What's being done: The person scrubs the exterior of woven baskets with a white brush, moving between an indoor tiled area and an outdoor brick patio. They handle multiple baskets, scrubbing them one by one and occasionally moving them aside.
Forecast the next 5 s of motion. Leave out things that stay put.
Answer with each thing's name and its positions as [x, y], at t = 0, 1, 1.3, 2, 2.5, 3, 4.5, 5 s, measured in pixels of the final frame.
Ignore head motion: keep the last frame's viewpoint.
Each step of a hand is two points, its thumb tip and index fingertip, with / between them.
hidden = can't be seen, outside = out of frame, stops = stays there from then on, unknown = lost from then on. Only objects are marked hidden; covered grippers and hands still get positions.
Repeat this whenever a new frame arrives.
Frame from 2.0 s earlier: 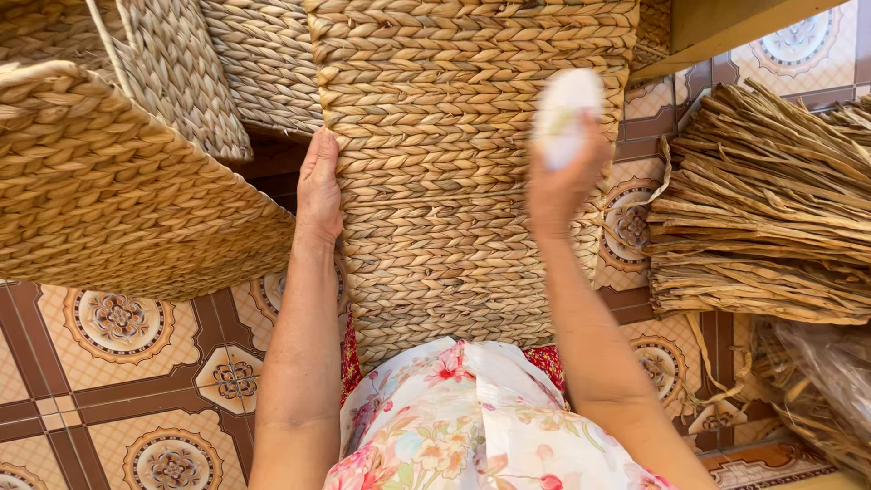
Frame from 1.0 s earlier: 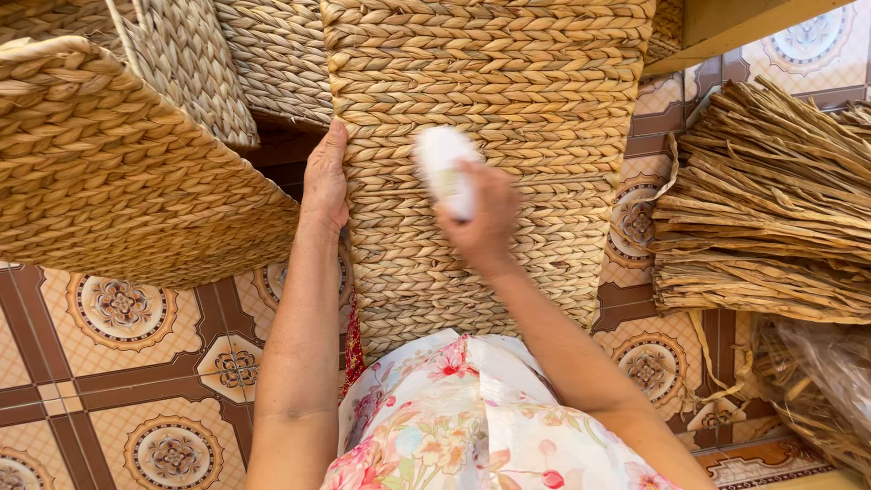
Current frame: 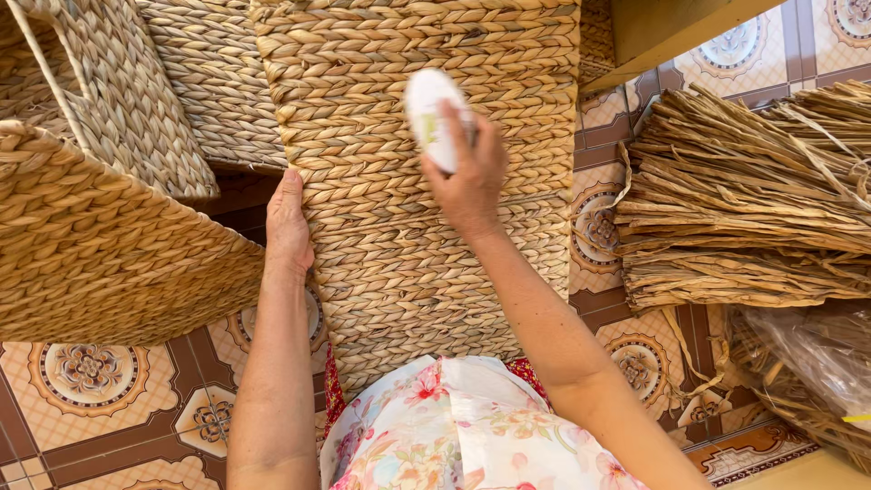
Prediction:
white oval scrub brush: [440, 120] [466, 42] [329, 48] [421, 108] [327, 203] [405, 189] [590, 112] [552, 193]
flat woven basket panel: [429, 177] [434, 181] [441, 179] [438, 178] [440, 185] [437, 188] [428, 187] [432, 195]
left hand: [290, 172]/[313, 163] [293, 175]/[315, 163] [294, 177]/[315, 164] [292, 177]/[319, 165] [287, 178]/[326, 174] [293, 181]/[324, 176] [289, 181]/[316, 174] [293, 216]/[324, 206]
right hand: [430, 161]/[453, 109] [446, 81]/[483, 29] [333, 96]/[337, 29] [419, 145]/[433, 90] [339, 235]/[338, 189] [398, 225]/[413, 180] [560, 129]/[615, 99] [528, 217]/[565, 182]

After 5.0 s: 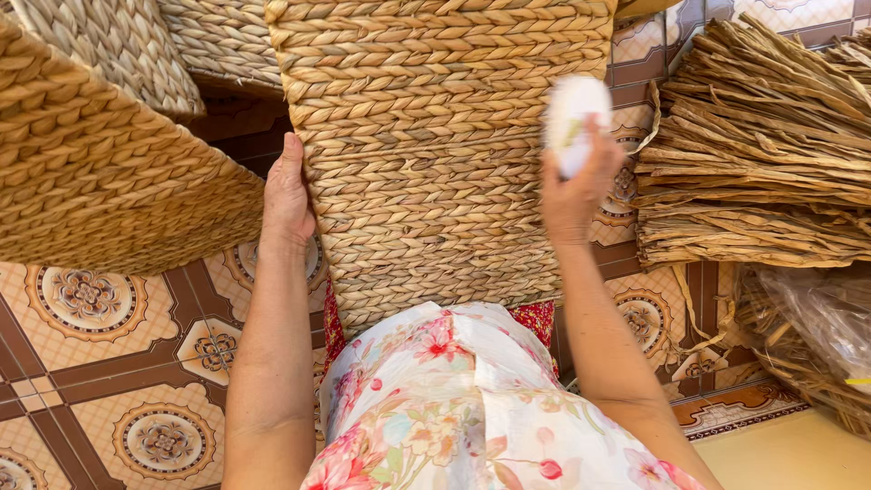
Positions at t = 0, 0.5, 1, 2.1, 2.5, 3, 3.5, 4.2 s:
white oval scrub brush: [577, 125] [377, 185] [450, 190] [494, 158] [447, 165] [378, 222] [452, 229] [530, 163]
flat woven basket panel: [442, 122] [451, 122] [450, 128] [459, 121] [454, 120] [458, 129] [456, 140] [454, 138]
left hand: [287, 137]/[322, 130] [304, 157]/[337, 150] [306, 159]/[331, 145] [325, 196]/[352, 178] [317, 201]/[343, 185] [327, 214]/[351, 193] [331, 213]/[355, 196] [335, 218]/[355, 200]
right hand: [547, 153]/[594, 112] [387, 225]/[387, 176] [440, 225]/[463, 183] [470, 188]/[512, 149] [439, 198]/[455, 153] [384, 259]/[388, 217] [455, 253]/[476, 221] [513, 189]/[545, 159]

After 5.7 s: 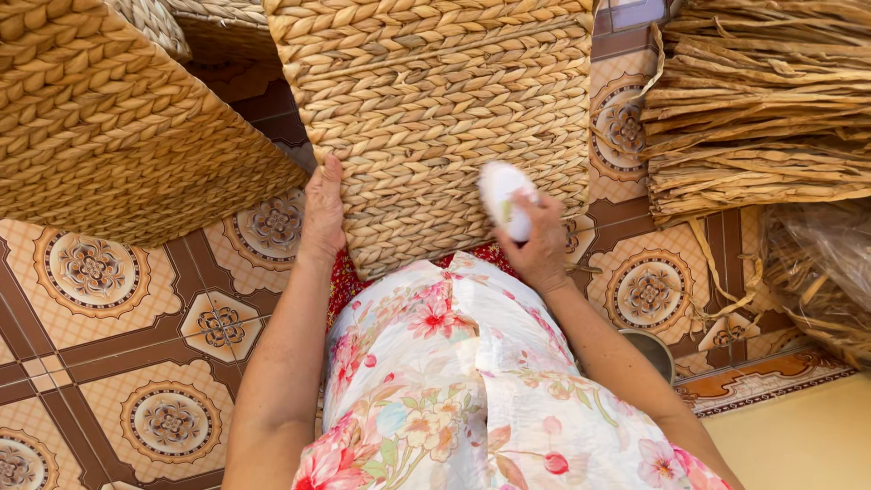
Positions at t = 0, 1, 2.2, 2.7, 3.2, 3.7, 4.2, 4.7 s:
white oval scrub brush: [509, 200] [474, 118] [502, 89] [511, 33] outside outside [406, 58] [445, 40]
flat woven basket panel: [438, 61] [437, 29] [424, 11] outside outside outside outside outside
left hand: [329, 160]/[357, 157] [319, 84]/[352, 76] [323, 109]/[359, 97] [354, 123]/[355, 99] [350, 127]/[348, 99] [344, 122]/[346, 98] [346, 124]/[347, 100] [346, 133]/[347, 106]
right hand: [500, 230]/[525, 194] [462, 150]/[488, 106] [480, 118]/[518, 73] [480, 65]/[525, 15] [448, 23]/outside [482, 32]/outside [414, 101]/[417, 46] [451, 77]/[480, 24]

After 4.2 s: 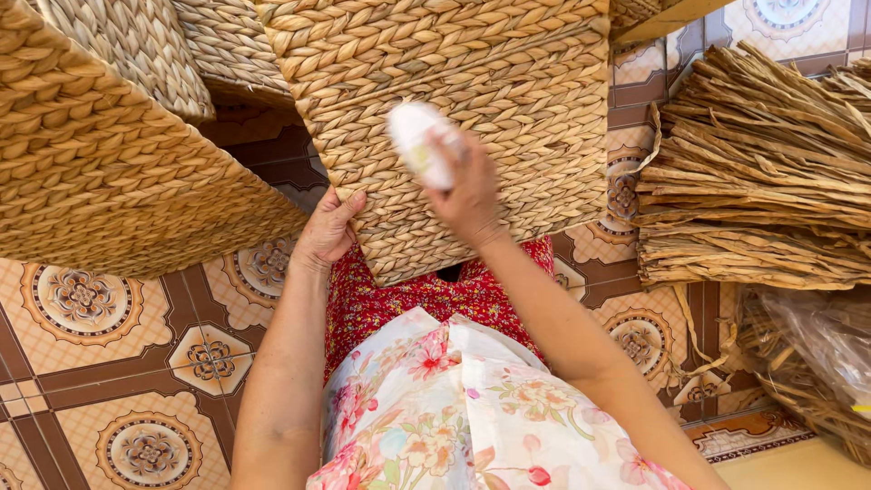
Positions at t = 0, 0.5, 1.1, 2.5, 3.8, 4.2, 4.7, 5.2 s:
white oval scrub brush: [426, 144] [466, 137] [622, 136] [612, 2] [399, 90] [546, 119] [512, 164] [618, 156]
flat woven basket panel: [449, 68] [434, 66] [454, 112] [454, 110] [462, 112] [456, 106] stops
left hand: [361, 197]/[364, 170] [361, 207]/[364, 178] [352, 239]/[356, 208] [343, 171]/[352, 157] [318, 162]/[351, 151] [319, 161]/[349, 147] [332, 162]/[352, 150] [336, 205]/[345, 170]
right hand: [429, 181]/[439, 138] [468, 169]/[500, 128] [622, 154]/[641, 133] [575, 30]/outside [390, 132]/[410, 81] [519, 145]/[567, 111] [498, 195]/[534, 162] [623, 180]/[626, 157]

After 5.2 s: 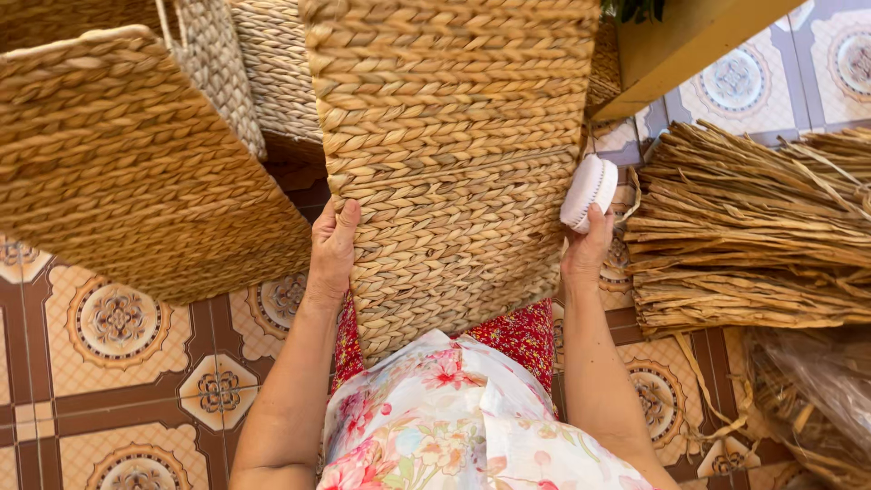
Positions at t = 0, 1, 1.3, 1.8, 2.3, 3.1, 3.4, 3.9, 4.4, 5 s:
white oval scrub brush: [589, 192] [485, 185] [429, 204] [412, 214] [430, 207] [493, 224] [506, 232] [506, 258] [504, 254] [499, 253]
flat woven basket panel: [452, 143] [165, 240] outside [164, 223] [172, 174] [196, 212] [194, 204] [216, 202] [232, 220] [268, 216]
left hand: [352, 204]/[361, 184] [75, 445]/[25, 420] outside [301, 264]/[251, 252] [299, 189]/[270, 148] [324, 208]/[313, 178] [345, 216]/[333, 186] [124, 168]/[75, 133] [161, 143]/[116, 137] [291, 134]/[244, 117]
right hand: [594, 210]/[597, 195] [496, 208]/[496, 170] [444, 224]/[439, 183] [424, 232]/[417, 196] [442, 221]/[442, 194] [502, 232]/[504, 216] [516, 242]/[514, 227] [518, 262]/[515, 249] [513, 260]/[507, 249] [507, 258]/[504, 246]

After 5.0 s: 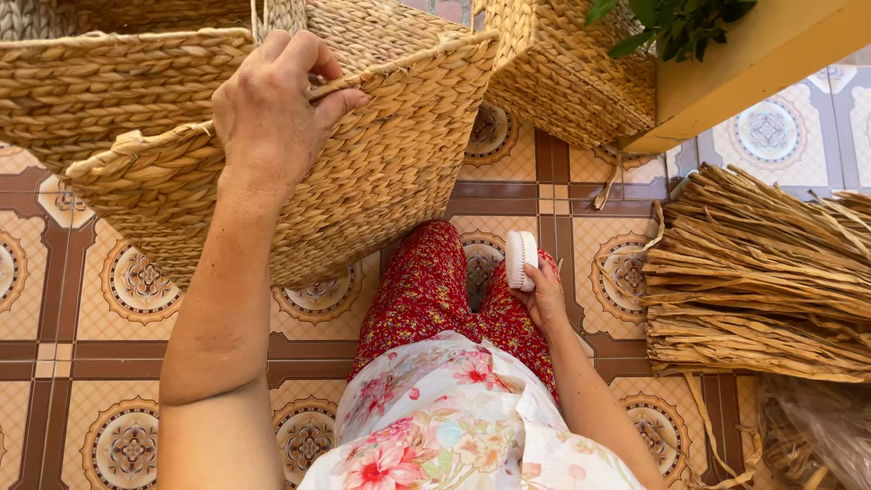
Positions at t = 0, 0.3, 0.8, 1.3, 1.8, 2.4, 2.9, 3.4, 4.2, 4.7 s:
white oval scrub brush: [521, 260] [522, 262] [522, 261] [553, 257] [579, 276] [522, 289] [519, 288] [462, 222] [572, 237] [487, 312]
flat woven basket panel: [320, 177] [358, 168] [360, 132] stops
left hand: [361, 96]/[325, 74] [410, 102]/[383, 79] [391, 27]/outside [386, 128]/[374, 82] [372, 220]/[366, 171] [431, 185]/[438, 136] [479, 164]/[492, 140] [422, 262]/[427, 241] [69, 52]/[120, 23] outside
right hand: [529, 265]/[527, 254] [528, 269]/[526, 258] [530, 266]/[527, 254] [563, 264]/[550, 257] [586, 273]/[576, 267] [502, 297]/[523, 294] [501, 297]/[539, 284] [453, 230]/[466, 225] [555, 236]/[574, 222] [507, 309]/[481, 294]

